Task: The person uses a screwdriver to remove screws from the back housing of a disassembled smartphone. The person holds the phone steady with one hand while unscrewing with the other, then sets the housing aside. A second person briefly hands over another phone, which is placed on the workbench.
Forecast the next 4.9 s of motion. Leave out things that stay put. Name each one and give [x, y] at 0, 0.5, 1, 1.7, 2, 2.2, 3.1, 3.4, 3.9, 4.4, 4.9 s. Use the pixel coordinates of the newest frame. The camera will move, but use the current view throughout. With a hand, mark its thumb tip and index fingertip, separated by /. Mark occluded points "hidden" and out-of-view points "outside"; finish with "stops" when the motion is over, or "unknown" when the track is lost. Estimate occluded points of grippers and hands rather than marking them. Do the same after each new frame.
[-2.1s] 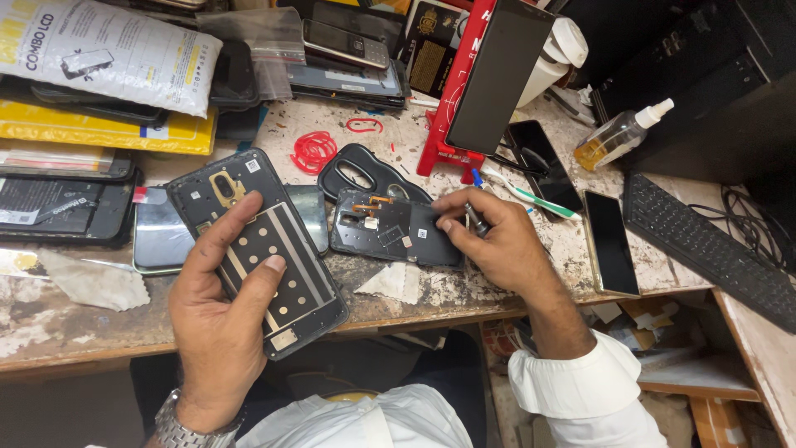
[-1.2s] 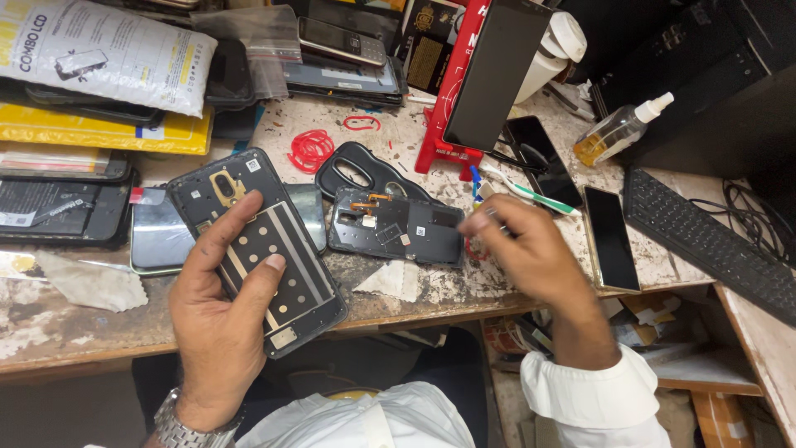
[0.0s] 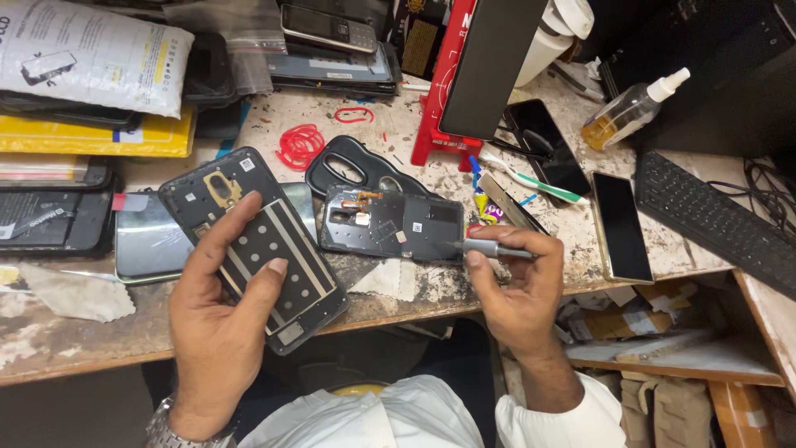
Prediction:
opened smartphone with striped battery cover: [252, 251] [265, 253] [266, 258] [264, 260] [264, 259] [263, 260] [239, 236] [239, 239] [238, 240] [241, 242] [233, 242]
silver precision screwdriver: [490, 249] [461, 235] [366, 234] [366, 248] [365, 248] [368, 245] [390, 285] [379, 283] [366, 288] [343, 293] [328, 296]
left hand: [279, 267]/[253, 201] [291, 261]/[288, 229] [286, 260]/[295, 243] [282, 257]/[288, 247] [283, 257]/[289, 246] [284, 258]/[288, 223] [263, 266]/[208, 180] [261, 268]/[207, 181] [262, 270]/[207, 182] [262, 272]/[214, 183] [258, 270]/[206, 182]
right hand: [474, 256]/[506, 236] [447, 246]/[486, 224] [363, 240]/[398, 215] [358, 261]/[399, 236] [358, 263]/[401, 241] [362, 259]/[405, 238] [392, 300]/[414, 282] [375, 297]/[396, 281] [367, 300]/[381, 287] [349, 311]/[331, 279] [352, 308]/[328, 278]

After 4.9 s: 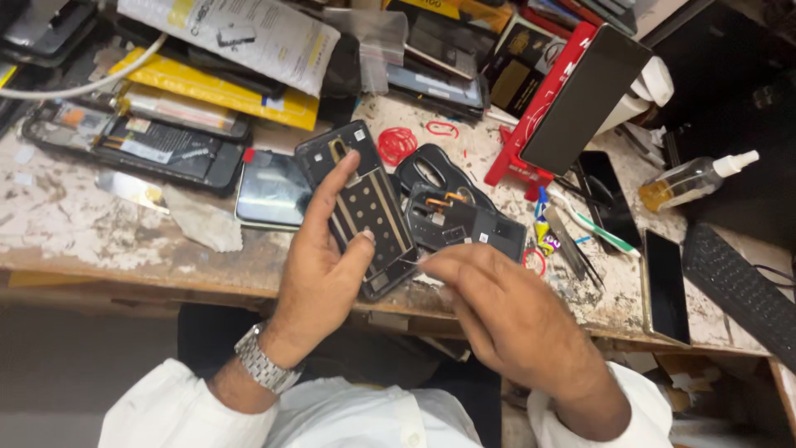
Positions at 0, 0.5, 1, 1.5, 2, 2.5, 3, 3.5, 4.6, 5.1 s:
opened smartphone with striped battery cover: [357, 209] [355, 210] [358, 207] [352, 207] [355, 213] [362, 219] [379, 229] [376, 230] [377, 233] [383, 243]
silver precision screwdriver: [430, 271] [440, 280] [441, 264] [431, 272] [545, 260] [544, 259] [467, 248] [463, 249] [481, 241] [475, 239]
left hand: [369, 239]/[352, 155] [366, 240]/[350, 156] [366, 236]/[348, 154] [366, 240]/[345, 159] [360, 238]/[343, 159] [367, 239]/[368, 186] [394, 237]/[405, 222] [396, 241]/[400, 229] [388, 240]/[340, 148] [388, 251]/[329, 148]
right hand: [447, 287]/[436, 256] [437, 285]/[428, 256] [438, 277]/[432, 248] [437, 293]/[438, 272] [541, 263]/[550, 254] [530, 255]/[539, 245] [472, 259]/[484, 242] [462, 259]/[474, 241] [479, 253]/[496, 237] [475, 253]/[490, 234]

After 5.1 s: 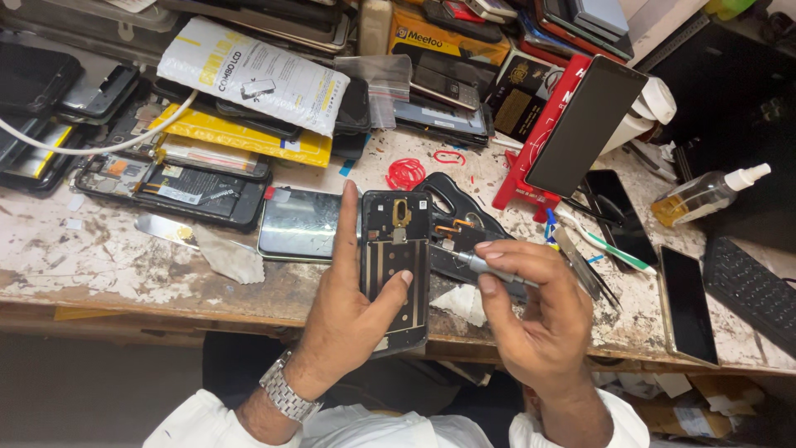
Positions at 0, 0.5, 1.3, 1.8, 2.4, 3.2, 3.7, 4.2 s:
silver precision screwdriver: [483, 265] [464, 259] [446, 257] [437, 259] [442, 250] [440, 247] [435, 249] [443, 245]
right hand: [484, 279]/[497, 260] [466, 272]/[473, 256] [455, 276]/[455, 259] [437, 274]/[433, 242] [441, 273]/[451, 238] [437, 261]/[465, 249] [436, 263]/[455, 244] [436, 256]/[461, 244]

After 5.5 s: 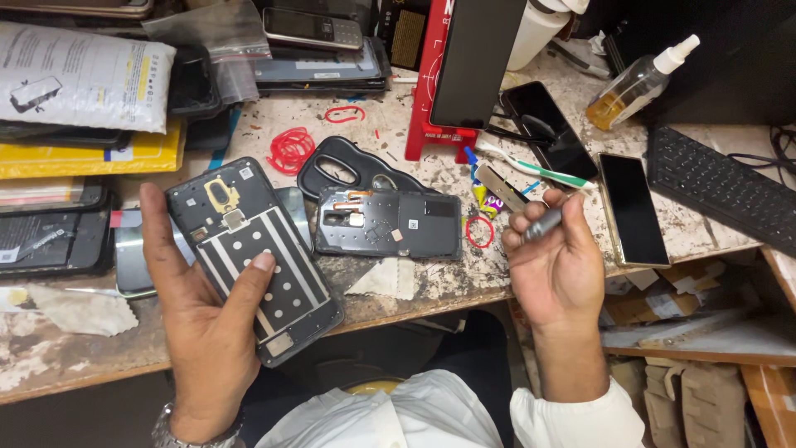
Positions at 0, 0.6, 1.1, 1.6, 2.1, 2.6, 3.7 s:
opened smartphone with striped battery cover: [254, 261] [234, 260] [202, 262] [190, 263] [180, 272] stops
silver precision screwdriver: [547, 220] [479, 229] [446, 250] [440, 251] [466, 232] [473, 217] [438, 175]
black phone back housing with orange flex cable: [388, 224] [388, 224] [387, 222] [383, 222] [389, 217] [395, 216] [359, 165]
left hand: [263, 264]/[144, 192] [241, 263]/[111, 204] [208, 266]/[72, 218] [195, 270]/[58, 226] [188, 278]/[39, 231] stops
right hand: [583, 201]/[554, 202] [447, 225]/[447, 211] [420, 255]/[417, 240] [415, 268]/[417, 230] [428, 265]/[429, 195] [430, 263]/[432, 189] [392, 216]/[401, 138]

